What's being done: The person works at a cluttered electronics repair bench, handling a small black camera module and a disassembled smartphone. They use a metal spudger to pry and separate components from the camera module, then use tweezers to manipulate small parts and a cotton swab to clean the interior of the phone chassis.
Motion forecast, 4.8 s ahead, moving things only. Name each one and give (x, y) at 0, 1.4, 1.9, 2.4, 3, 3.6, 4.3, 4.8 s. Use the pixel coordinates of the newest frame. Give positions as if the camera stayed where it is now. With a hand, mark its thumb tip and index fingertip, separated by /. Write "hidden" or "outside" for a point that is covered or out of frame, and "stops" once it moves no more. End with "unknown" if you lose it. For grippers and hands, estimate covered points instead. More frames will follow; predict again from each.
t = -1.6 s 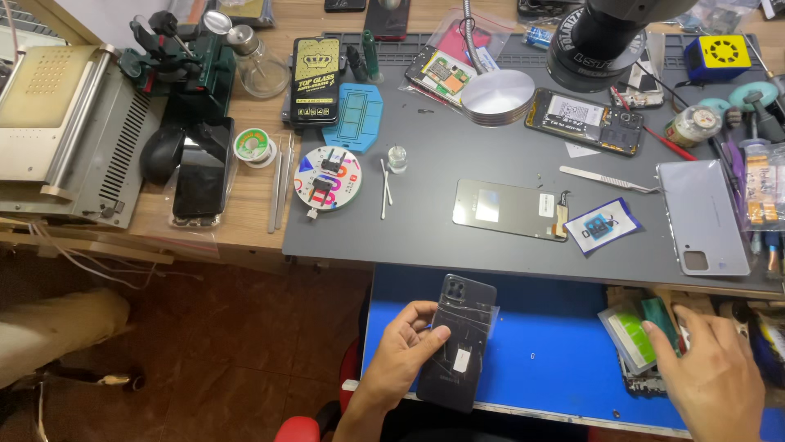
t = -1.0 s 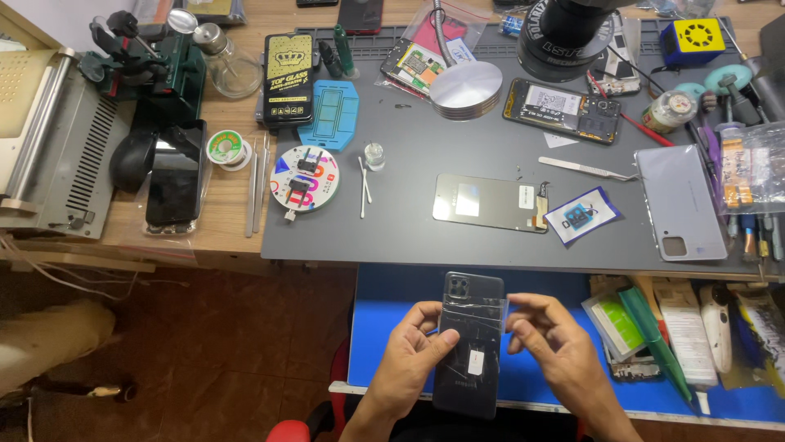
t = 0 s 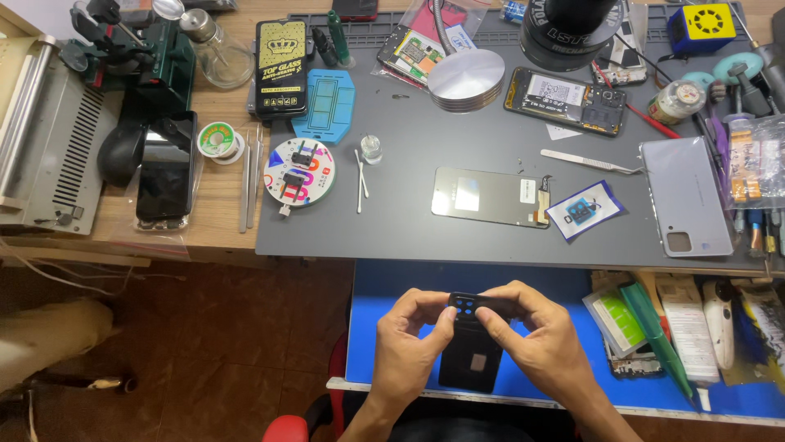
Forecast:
black phone back cover: (472, 346) (477, 315) (483, 326) (475, 342) (478, 346) (475, 348) (476, 343) (480, 342)
small black camera lens module: (464, 306) (476, 311) (479, 317) (469, 307) (463, 312) (458, 310) (457, 300) (461, 306)
left hand: (456, 311)/(457, 303) (463, 312)/(466, 302) (469, 315)/(466, 316) (472, 317)/(471, 291) (474, 314)/(467, 318) (469, 311)/(463, 315) (467, 299)/(464, 302) (469, 311)/(471, 305)
right hand: (480, 313)/(478, 306) (493, 317)/(494, 306) (493, 312)/(499, 308) (483, 317)/(487, 299) (484, 317)/(490, 312) (480, 316)/(485, 309) (483, 311)/(482, 306) (492, 327)/(489, 323)

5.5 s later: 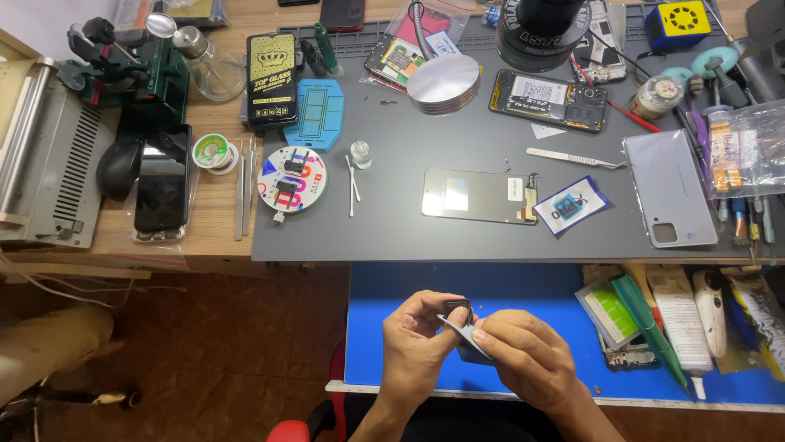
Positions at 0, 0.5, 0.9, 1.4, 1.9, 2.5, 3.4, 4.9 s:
black phone back cover: (471, 341) (462, 346) (457, 337) (489, 324) (494, 353) stops
small black camera lens module: (456, 308) (456, 304) (446, 295) (425, 291) (431, 296) (458, 297) (475, 325) (456, 287)
left hand: (465, 310)/(463, 303) (463, 307)/(460, 294) (448, 294)/(438, 256) (427, 315)/(421, 266) (418, 300)/(429, 269) (448, 299)/(459, 277) (463, 342)/(463, 301) (455, 311)/(452, 272)
right hand: (484, 337)/(477, 334) (478, 358)/(468, 348) (461, 344)/(469, 332) (499, 298)/(494, 279) (498, 302)/(503, 317) (475, 300)/(467, 280) (493, 318)/(494, 314) (765, 189)/(756, 200)

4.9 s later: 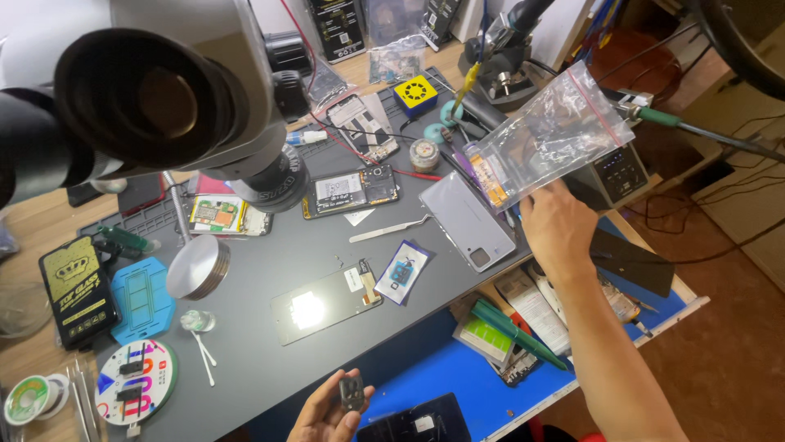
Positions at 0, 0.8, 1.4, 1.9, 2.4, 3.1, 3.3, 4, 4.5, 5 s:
small black camera lens module: (352, 392) (325, 385) (316, 388) (307, 379) (300, 383) (297, 368) stops
metal spudger blade tool: hidden (530, 209) hidden hidden (400, 240) (338, 296) (328, 279) (328, 354) stops
phone display panel with flex cable: (326, 303) (326, 303) (326, 303) (326, 303) (326, 303) (307, 291) (297, 284) stops
left hand: (359, 418)/(344, 378) (324, 404)/(311, 371) (314, 409)/(300, 376) (305, 399)/(294, 367) (298, 404)/(288, 372) (301, 381)/(284, 362) (305, 375)/(289, 358) (312, 367)/(293, 359) (312, 368)/(292, 367) (306, 369)/(293, 367)
right hand: (525, 195)/(527, 202) (520, 214)/(529, 216) (460, 160)/(465, 158) (463, 159)/(466, 159) (383, 253)/(385, 235) (330, 303)/(331, 288) (324, 296)/(326, 275) (332, 361)/(319, 350) (331, 360)/(328, 352) (330, 357)/(331, 354)

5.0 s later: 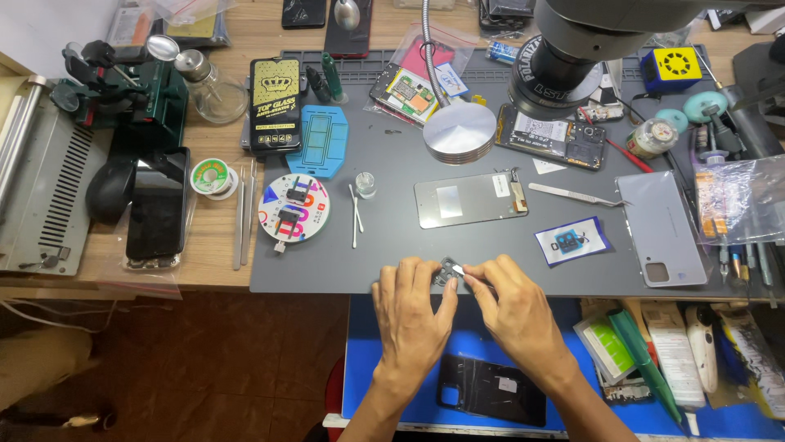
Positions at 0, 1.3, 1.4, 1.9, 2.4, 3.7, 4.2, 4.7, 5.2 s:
small black camera lens module: (445, 273) (447, 269) (447, 268) (445, 268) (446, 270) (446, 271) (447, 269) (450, 275) (462, 272)
metal spudger blade tool: (473, 280) (475, 276) (474, 276) (469, 274) (476, 280) (471, 278) (469, 277) (506, 271) (492, 278)
left hand: (453, 280)/(439, 272) (455, 276)/(442, 265) (455, 277)/(442, 264) (453, 277)/(442, 264) (452, 276)/(443, 265) (451, 277)/(442, 265) (452, 278)/(442, 266) (449, 279)/(451, 267) (459, 284)/(456, 272)
right hand: (471, 282)/(470, 280) (473, 277)/(471, 277) (472, 278)/(470, 278) (465, 275)/(467, 276) (472, 281)/(466, 278) (465, 280)/(462, 281) (465, 279)/(460, 278) (505, 271)/(495, 246) (473, 280)/(468, 280)

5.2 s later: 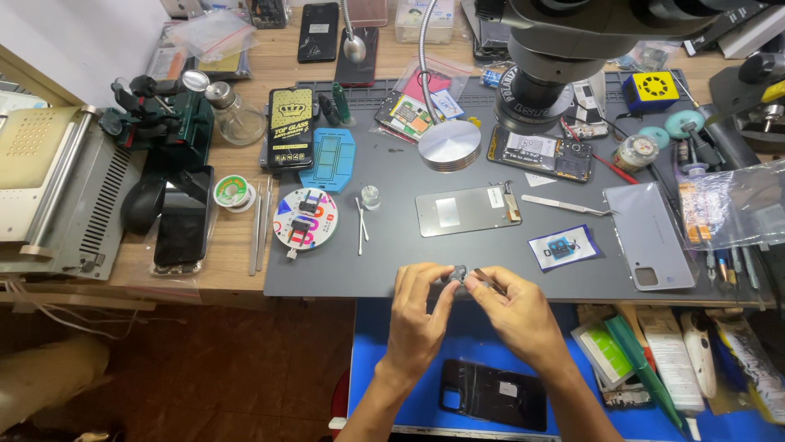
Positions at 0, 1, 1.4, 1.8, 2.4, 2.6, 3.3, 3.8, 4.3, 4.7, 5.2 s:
small black camera lens module: (457, 274) (457, 269) (459, 270) (459, 270) (469, 262) (470, 264) (468, 258) (471, 261) stops
metal spudger blade tool: (487, 280) (493, 294) (495, 293) (498, 281) (505, 290) (505, 294) (519, 279) (514, 279) (514, 282) (517, 291) (507, 295)
left hand: (454, 283)/(451, 272) (457, 275)/(454, 274) (456, 273)/(456, 272) (457, 276)/(454, 276) (472, 272)/(468, 257) (469, 268)/(470, 263) (473, 269)/(472, 268) (467, 271)/(468, 268) (482, 285)/(479, 266) (475, 281)/(480, 269) (470, 272)/(471, 271)
right hand: (469, 282)/(464, 283) (469, 288)/(465, 291) (471, 283)/(466, 292) (474, 280)/(470, 292) (480, 277)/(474, 276) (479, 282)/(475, 279) (491, 280)/(479, 274) (481, 277)/(482, 284) (485, 278)/(481, 283) (489, 285)/(483, 287) (478, 284)/(476, 289)

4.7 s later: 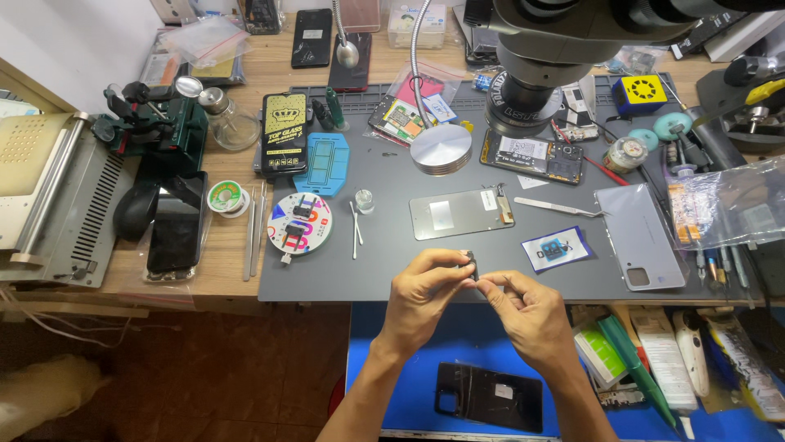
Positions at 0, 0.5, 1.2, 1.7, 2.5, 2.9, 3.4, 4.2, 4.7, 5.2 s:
left hand: (469, 283)/(474, 271) (464, 274)/(465, 273) (471, 280)/(470, 264) (472, 279)/(474, 272) (462, 281)/(478, 266) (474, 278)/(475, 271) (472, 277)/(471, 277) (469, 286)/(475, 273) (468, 271)/(470, 271) (466, 267)/(471, 263)

